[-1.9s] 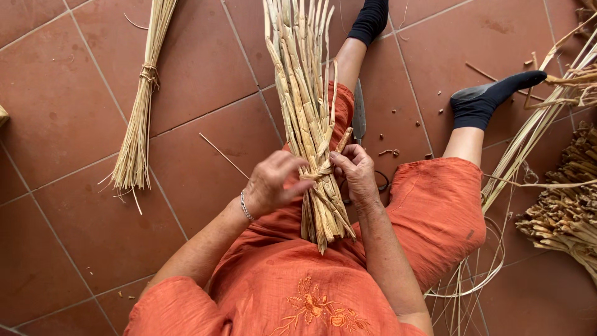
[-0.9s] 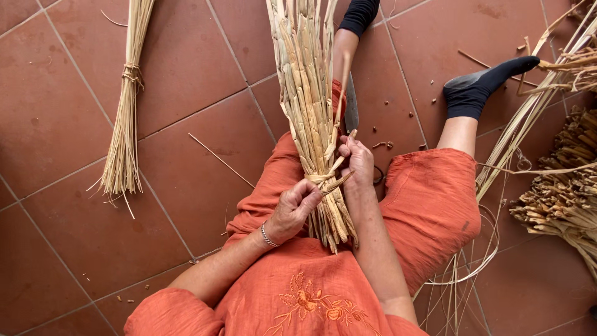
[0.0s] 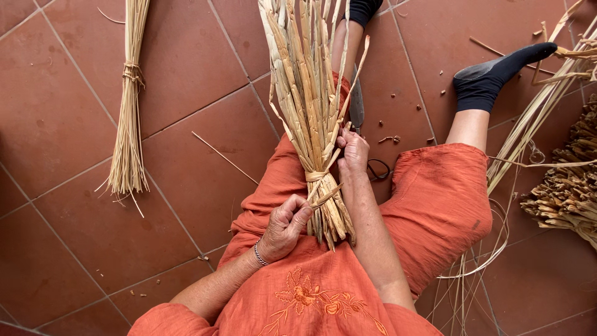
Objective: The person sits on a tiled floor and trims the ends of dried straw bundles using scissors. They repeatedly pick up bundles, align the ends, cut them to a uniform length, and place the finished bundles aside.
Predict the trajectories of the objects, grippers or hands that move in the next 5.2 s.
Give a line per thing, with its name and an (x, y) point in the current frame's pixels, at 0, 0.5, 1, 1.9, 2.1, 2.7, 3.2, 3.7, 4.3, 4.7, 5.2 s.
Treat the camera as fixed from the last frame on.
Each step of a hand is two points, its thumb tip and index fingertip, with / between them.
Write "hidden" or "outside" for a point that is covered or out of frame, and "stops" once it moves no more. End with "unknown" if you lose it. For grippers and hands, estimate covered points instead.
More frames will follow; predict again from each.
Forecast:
tied bundle of thick dried stalks: (311, 112) (311, 103) (330, 48) (356, 70) (330, 72) (317, 57) (311, 66) (329, 82) (346, 85) (333, 82) (347, 82)
left hand: (309, 210)/(308, 215) (298, 187)/(304, 173) (336, 110)/(319, 74) (297, 188)/(312, 168) (291, 149)/(291, 143) (307, 138)/(280, 98) (283, 132)/(294, 124) (271, 143)/(290, 142) (305, 140)/(310, 126) (297, 124)/(301, 121) (300, 128)/(306, 117)
right hand: (343, 117)/(340, 116) (319, 191)/(336, 159) (316, 174)/(341, 139) (345, 154)/(344, 126) (327, 163)/(326, 129) (302, 167)/(315, 132) (329, 139)/(336, 108) (347, 128)/(354, 100) (368, 130)/(369, 124) (379, 129)/(377, 123) (346, 105)/(351, 95)

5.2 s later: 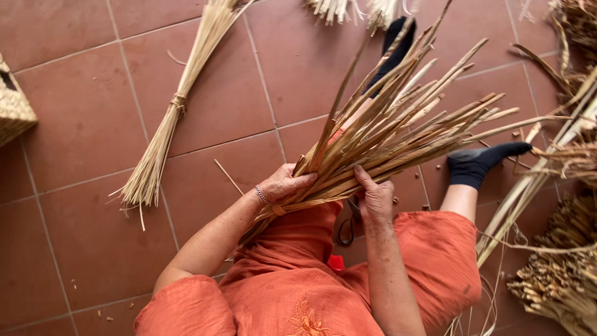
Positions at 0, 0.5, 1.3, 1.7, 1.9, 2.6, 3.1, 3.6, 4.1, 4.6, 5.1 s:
tied bundle of thick dried stalks: (359, 149) (288, 89) (167, 74) (218, 85) (230, 94) stops
single thin straw strand: (231, 179) (231, 179) (231, 179) (231, 179) (231, 179) (244, 157) (262, 102) (318, 154) (478, 306) hidden hidden
left hand: (315, 179)/(320, 171) (264, 163)/(262, 145) (170, 119)/(163, 123) (194, 129)/(179, 118) (236, 172)/(219, 171) (251, 165)/(248, 169) (274, 118)/(274, 113) (310, 152)/(307, 148) (322, 181)/(326, 176) (333, 188)/(336, 184) (336, 190)/(338, 188)
right hand: (358, 168)/(363, 161) (347, 131)/(351, 115) (384, 193)/(379, 190) (381, 204)/(376, 200) (378, 199)/(374, 196) (359, 201)/(356, 199) (382, 204)/(380, 202) (377, 210)/(376, 198) (469, 309)/(462, 298) outside outside

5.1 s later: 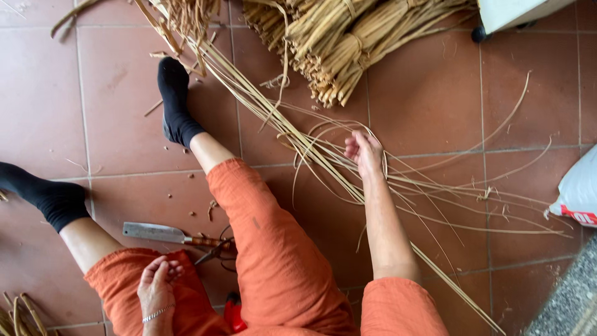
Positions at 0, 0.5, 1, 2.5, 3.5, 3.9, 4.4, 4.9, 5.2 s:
tied bundle of thick dried stalks: (359, 11) (359, 11) outside (365, 40) outside outside outside (95, 164) (109, 228)
left hand: (164, 257)/(165, 250) (181, 254)/(182, 248) (188, 252)/(189, 248) (184, 214)/(182, 204) (71, 169)/outside (105, 139)/(47, 113) (110, 144)/(4, 104) (145, 289)/(129, 221) (137, 323)/(129, 287)
right hand: (355, 124)/(350, 125) outside/(352, 9) (348, 27)/(357, 12) (338, 114)/(325, 86) (63, 179)/(14, 121) (32, 139)/(34, 113) (45, 143)/(42, 121) (121, 84)/(138, 71) (156, 177)/(173, 163)

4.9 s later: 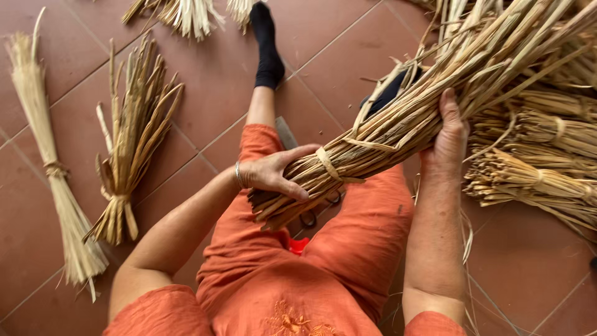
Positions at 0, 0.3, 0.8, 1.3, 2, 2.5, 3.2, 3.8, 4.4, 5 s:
tied bundle of thick dried stalks: (406, 121) (307, 138) (282, 147) (282, 149) (282, 158) (287, 161) (283, 151) (286, 151) (294, 155) (288, 162)
left hand: (303, 197)/(320, 148) (245, 203)/(247, 173) (245, 199)/(241, 187) (240, 188)/(234, 193) (221, 133)/(223, 140) (210, 119)/(213, 125) (208, 135)/(219, 142) (223, 139)/(226, 145) (220, 136)/(224, 142) (220, 149)/(223, 142)
right hand: (448, 96)/(439, 90) (348, 139)/(342, 136) (271, 194)/(276, 183) (265, 197)/(265, 195) (242, 204)/(254, 208) (244, 215)/(255, 219) (248, 209)/(251, 206) (232, 181)/(226, 182) (235, 186)/(231, 191) (301, 201)/(311, 190)

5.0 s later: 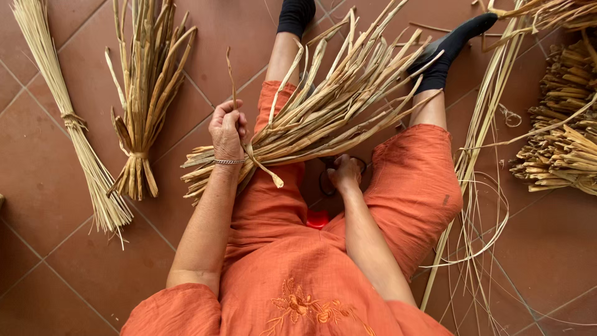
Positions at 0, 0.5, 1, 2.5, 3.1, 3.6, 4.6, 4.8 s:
black metal scissors: (338, 172) (341, 166) (351, 192) (356, 167) (382, 175) (397, 162) stops
left hand: (237, 108)/(240, 100) (246, 121)/(249, 109) (270, 121)/(273, 117) (319, 106)/(322, 98) (314, 126)/(320, 121) (320, 133)/(324, 128) (321, 138)/(324, 133) (324, 143)/(326, 137)
right hand: (323, 167)/(335, 156) (332, 161)/(338, 151) (336, 187)/(340, 171) (347, 165)/(347, 146) (379, 173)/(366, 153) (377, 159)/(409, 136) (394, 157)/(404, 135) (392, 159)/(403, 140)

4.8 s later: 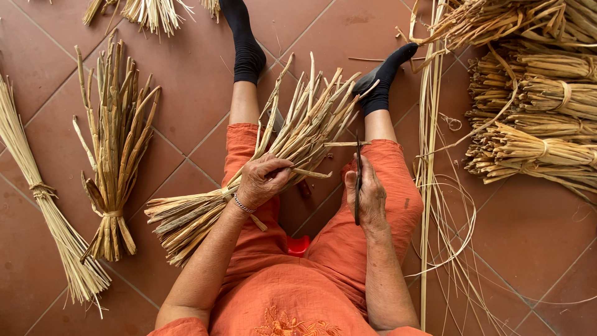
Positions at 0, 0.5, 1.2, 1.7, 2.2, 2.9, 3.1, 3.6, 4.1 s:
tied bundle of thick dried stalks: (275, 166) (275, 161) (270, 160) (272, 159) (273, 161) (268, 159) (259, 161) (257, 169) (257, 173)
black metal scissors: (358, 177) (346, 179) (293, 197) (322, 174) (326, 171) (310, 189) (318, 190) (298, 201) (303, 207)
left hand: (288, 169)/(290, 163) (256, 145)/(241, 124) (281, 154)/(272, 145) (277, 148)/(276, 144) (271, 147)/(273, 135) (279, 161)/(271, 151) (263, 162)/(263, 160) (236, 181)/(235, 172) (273, 176)/(270, 171)
right hand: (351, 173)/(360, 155) (339, 173)/(336, 169) (283, 198)/(289, 189) (314, 168)/(319, 157) (320, 164)/(313, 168) (300, 187)/(307, 188) (306, 186)/(307, 184) (288, 200)/(289, 197) (293, 205)/(296, 194)

